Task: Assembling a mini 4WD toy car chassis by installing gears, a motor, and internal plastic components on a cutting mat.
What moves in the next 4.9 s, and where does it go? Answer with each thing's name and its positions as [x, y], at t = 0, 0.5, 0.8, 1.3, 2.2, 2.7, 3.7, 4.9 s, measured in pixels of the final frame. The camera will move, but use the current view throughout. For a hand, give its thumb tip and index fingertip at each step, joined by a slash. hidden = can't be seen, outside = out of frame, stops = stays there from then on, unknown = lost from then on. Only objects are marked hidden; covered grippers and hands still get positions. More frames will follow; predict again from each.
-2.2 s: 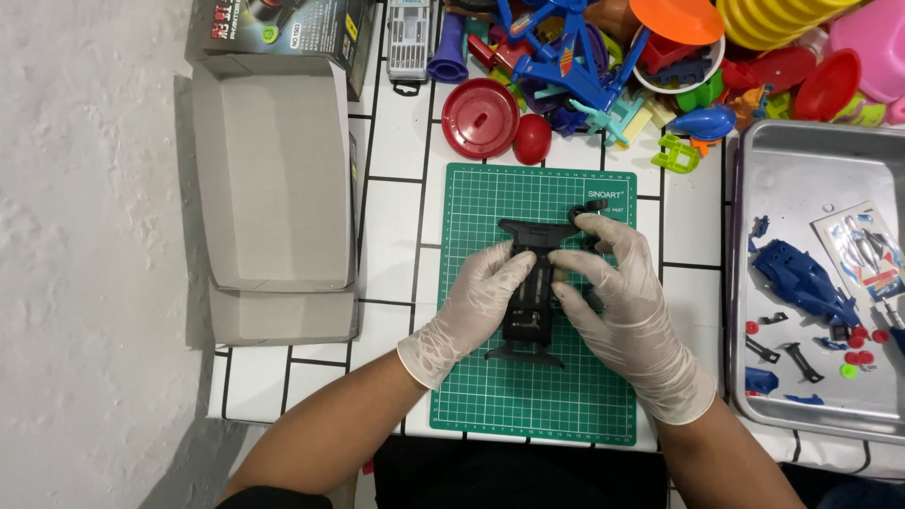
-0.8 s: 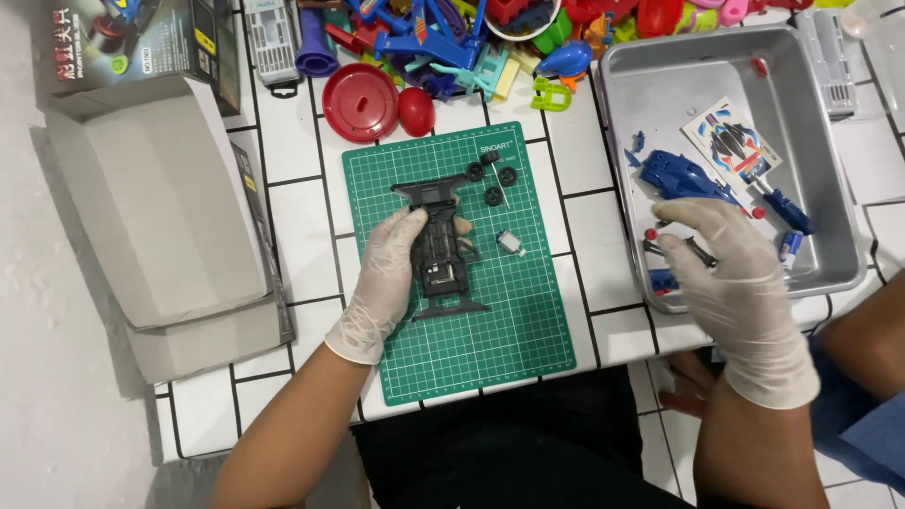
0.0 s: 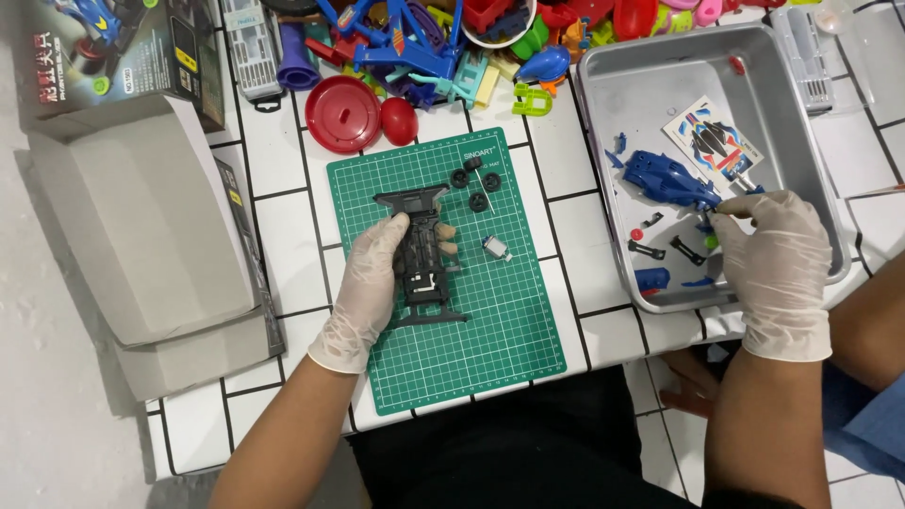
small black plastic gear cover: hidden hidden [756, 198] [662, 227] [494, 279] [502, 291] [498, 298] [422, 215]
left hand: [405, 215]/[437, 212] [391, 214]/[437, 215] [391, 212]/[431, 210] [386, 212]/[427, 210] [384, 215]/[416, 206] [380, 213]/[408, 205] [380, 211]/[418, 210] [391, 210]/[426, 203]
right hand: [720, 222]/[723, 210] [727, 216]/[727, 214] [760, 216]/[770, 206] [780, 228]/[764, 222] [530, 280]/[513, 266] [512, 286]/[510, 276] [501, 306]/[500, 295] [428, 229]/[419, 199]

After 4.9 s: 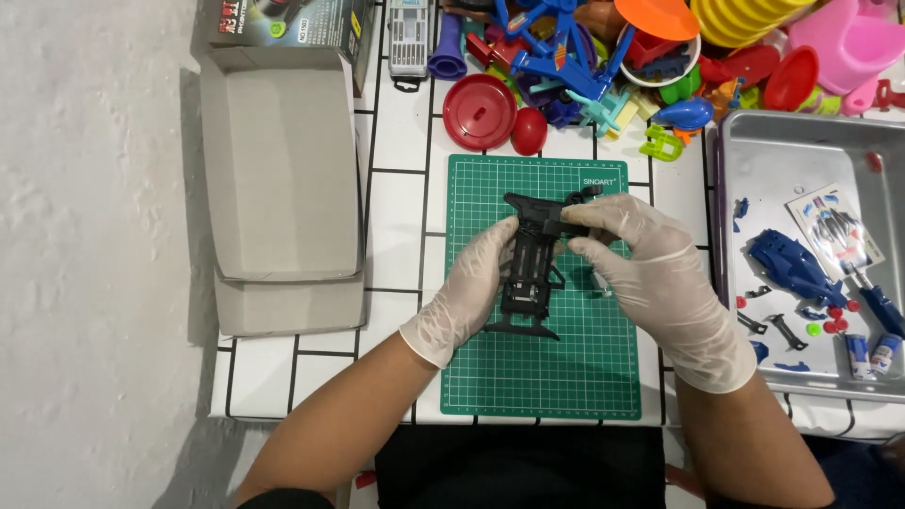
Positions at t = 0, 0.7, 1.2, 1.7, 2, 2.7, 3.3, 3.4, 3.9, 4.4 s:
black toy car chassis: [530, 267] [531, 261] [532, 262] [531, 260] [532, 259] [531, 262] [532, 261] [531, 259] [536, 258] [540, 252]
small black plastic gear cover: [563, 228] [541, 219] [540, 221] [540, 220] [540, 219] [539, 223] [539, 222] [537, 220] [542, 221] [547, 222]
right hand: [565, 242]/[565, 212] [554, 230]/[553, 208] [548, 232]/[551, 215] [547, 230]/[548, 214] [548, 229]/[549, 214] [545, 233]/[545, 216] [545, 232]/[544, 213] [548, 230]/[551, 204] [556, 225]/[556, 215] [561, 226]/[563, 219]

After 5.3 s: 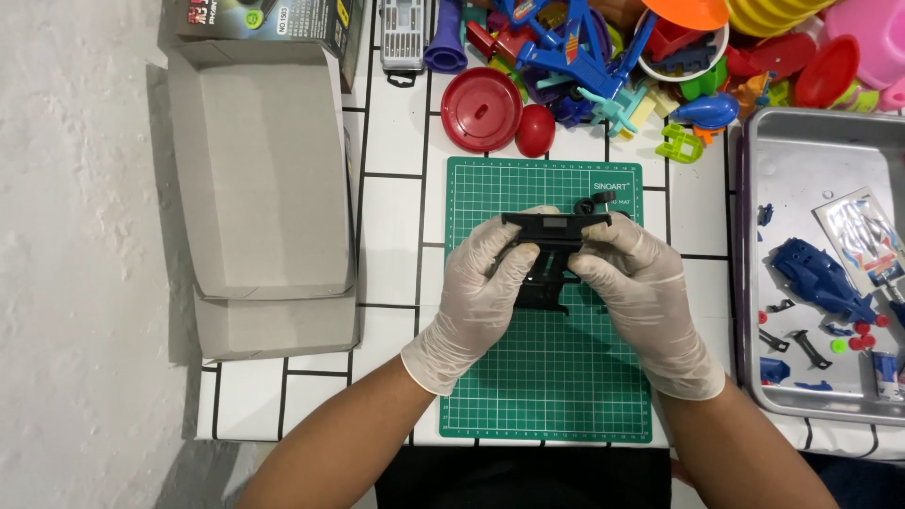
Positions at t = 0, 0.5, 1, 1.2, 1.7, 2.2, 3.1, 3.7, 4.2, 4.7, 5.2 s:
black toy car chassis: [549, 260] [553, 265] [555, 264] [561, 264] [563, 264] [558, 263] [546, 282] [537, 276] [541, 280] [547, 282] [543, 291]
small black plastic gear cover: [554, 245] [561, 252] [562, 252] hidden hidden hidden [552, 234] [542, 230] [545, 235] [551, 238] [557, 248]
left hand: [543, 240]/[544, 218] [550, 252]/[551, 230] [552, 252]/[550, 226] [555, 261]/[552, 232] [551, 256]/[557, 232] [548, 247]/[558, 233] [541, 236]/[540, 230] [523, 224]/[524, 226] [527, 226]/[526, 227] [538, 238]/[536, 239] [551, 242]/[547, 244]
right hand: [570, 256]/[576, 236] [573, 255]/[577, 244] [577, 262]/[581, 243] [576, 258]/[576, 243] [569, 262]/[577, 250] [569, 262]/[576, 252] [571, 243]/[554, 233] [578, 241]/[573, 207] [569, 251]/[546, 232] [566, 250]/[555, 228] [554, 265]/[549, 230]

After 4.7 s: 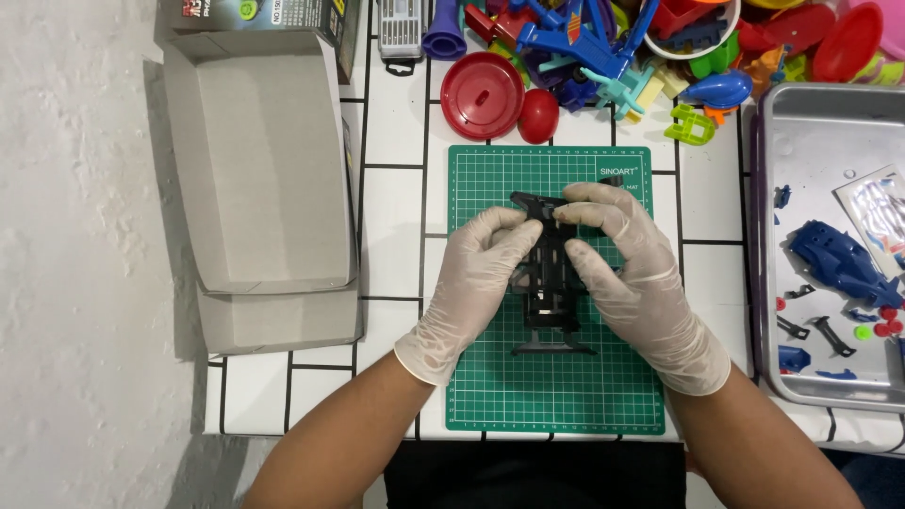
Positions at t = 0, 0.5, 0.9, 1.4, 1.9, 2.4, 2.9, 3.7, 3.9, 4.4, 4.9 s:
black toy car chassis: [550, 271] [546, 281] [551, 282] [551, 283] [532, 269] [526, 261] [529, 259] [533, 258] [531, 259] [529, 258] [534, 265]
small black plastic gear cover: [554, 226] [561, 236] [564, 237] [565, 236] [550, 224] [538, 214] [537, 213] [538, 215] stops
left hand: [541, 226]/[539, 228] [554, 230]/[550, 233] [552, 231]/[551, 232] [552, 231]/[547, 235] [544, 211]/[546, 213] [520, 208]/[536, 206] [509, 215]/[529, 206] [512, 217]/[537, 201] [512, 217]/[538, 202] [509, 216]/[533, 202] [514, 220]/[535, 213]
right hand: [570, 238]/[557, 215] [558, 254]/[552, 217] [566, 249]/[557, 215] [574, 249]/[563, 214] [598, 236]/[565, 208] [598, 235]/[561, 219] [630, 238]/[591, 218] [579, 272]/[523, 262] [578, 273]/[523, 266] [588, 254]/[539, 251] [608, 222]/[613, 258]

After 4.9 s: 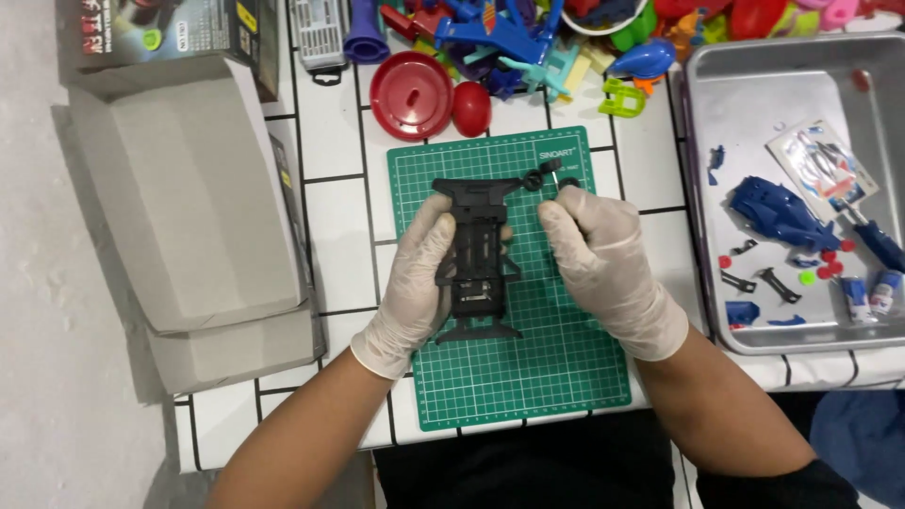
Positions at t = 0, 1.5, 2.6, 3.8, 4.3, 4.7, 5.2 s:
small silver motor with blue end cap: hidden [570, 264] [559, 271] [473, 296] stops
left hand: [451, 218]/[471, 208] [443, 211]/[479, 197] [447, 217]/[487, 201] [442, 222]/[482, 186] [442, 220]/[494, 217] stops
right hand: [547, 207]/[558, 241] [588, 270]/[587, 248] [560, 289]/[554, 257] [480, 301]/[479, 281] [481, 300]/[479, 281] [482, 300]/[478, 280] [480, 292]/[477, 278]

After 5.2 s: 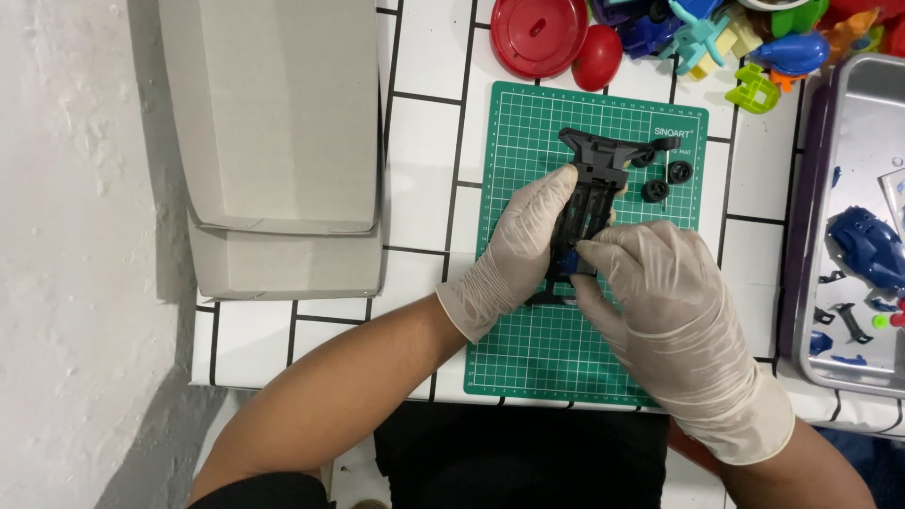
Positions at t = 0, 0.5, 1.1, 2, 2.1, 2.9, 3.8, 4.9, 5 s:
black toy car chassis: [584, 218] [586, 216] [585, 213] [582, 210] [582, 210] [581, 213] [589, 214] [606, 245] [607, 245]
small black plastic gear cover: [601, 174] [601, 172] [597, 169] [595, 168] [595, 168] [592, 163] [598, 164] [623, 197] [623, 197]
small silver motor with blue end cap: [574, 262] [578, 262] [577, 260] [573, 260] [572, 258] [577, 253] [583, 252] [604, 278] [606, 279]
left hand: [570, 170]/[619, 188] [570, 168]/[620, 184] [565, 165]/[617, 182] [563, 164]/[616, 179] [563, 164]/[615, 178] [555, 161]/[617, 171] [563, 161]/[622, 164] [591, 193]/[612, 182] [594, 191]/[614, 184]
right hand: [581, 265]/[587, 250] [588, 263]/[583, 240] [587, 264]/[582, 240] [577, 266]/[577, 238] [576, 266]/[575, 238] [606, 279]/[628, 236] [588, 263]/[570, 243] [633, 202]/[633, 175] [633, 203]/[634, 171]

